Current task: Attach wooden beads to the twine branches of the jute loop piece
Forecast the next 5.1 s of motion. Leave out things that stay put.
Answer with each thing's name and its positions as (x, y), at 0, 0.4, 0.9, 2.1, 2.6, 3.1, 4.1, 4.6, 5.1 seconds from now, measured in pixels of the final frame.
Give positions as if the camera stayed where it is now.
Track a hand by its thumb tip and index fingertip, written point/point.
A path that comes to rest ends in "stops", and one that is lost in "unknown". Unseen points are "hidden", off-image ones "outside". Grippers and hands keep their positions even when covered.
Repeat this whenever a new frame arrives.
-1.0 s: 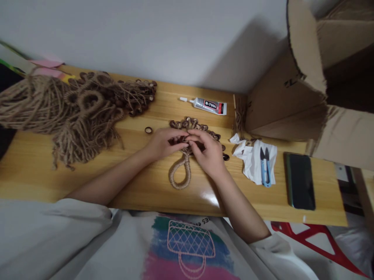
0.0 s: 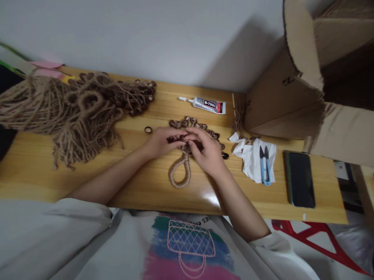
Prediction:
left hand: (187, 142)/(187, 137) (186, 143)/(187, 136) (186, 142)/(187, 137) (184, 143)/(187, 136) (184, 143)/(187, 137) (184, 143)/(187, 137) (182, 140)/(185, 137) (183, 140)/(183, 135) (166, 143)/(167, 134)
right hand: (192, 142)/(185, 131) (193, 142)/(186, 130) (191, 142)/(185, 131) (190, 143)/(185, 133) (192, 143)/(185, 131) (192, 143)/(186, 131) (202, 133)/(203, 129) (195, 141)/(193, 132) (196, 139)/(194, 130)

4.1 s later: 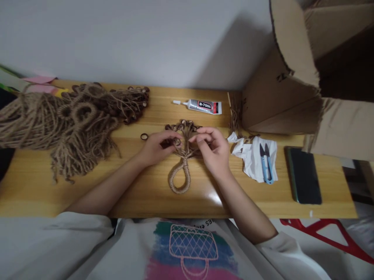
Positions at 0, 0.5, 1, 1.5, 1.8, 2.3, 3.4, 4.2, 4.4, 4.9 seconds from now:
left hand: (179, 145)/(182, 141) (180, 145)/(180, 140) (163, 149)/(164, 140) (144, 152)/(147, 145) (147, 145)/(154, 138) (147, 146)/(155, 140) (155, 148)/(157, 143) (156, 148)/(159, 142) stops
right hand: (198, 137)/(199, 133) (191, 146)/(189, 137) (193, 144)/(190, 134) (187, 144)/(192, 148) (162, 149)/(163, 142) (161, 145)/(159, 134) (163, 145)/(160, 135) (160, 151)/(155, 147) stops

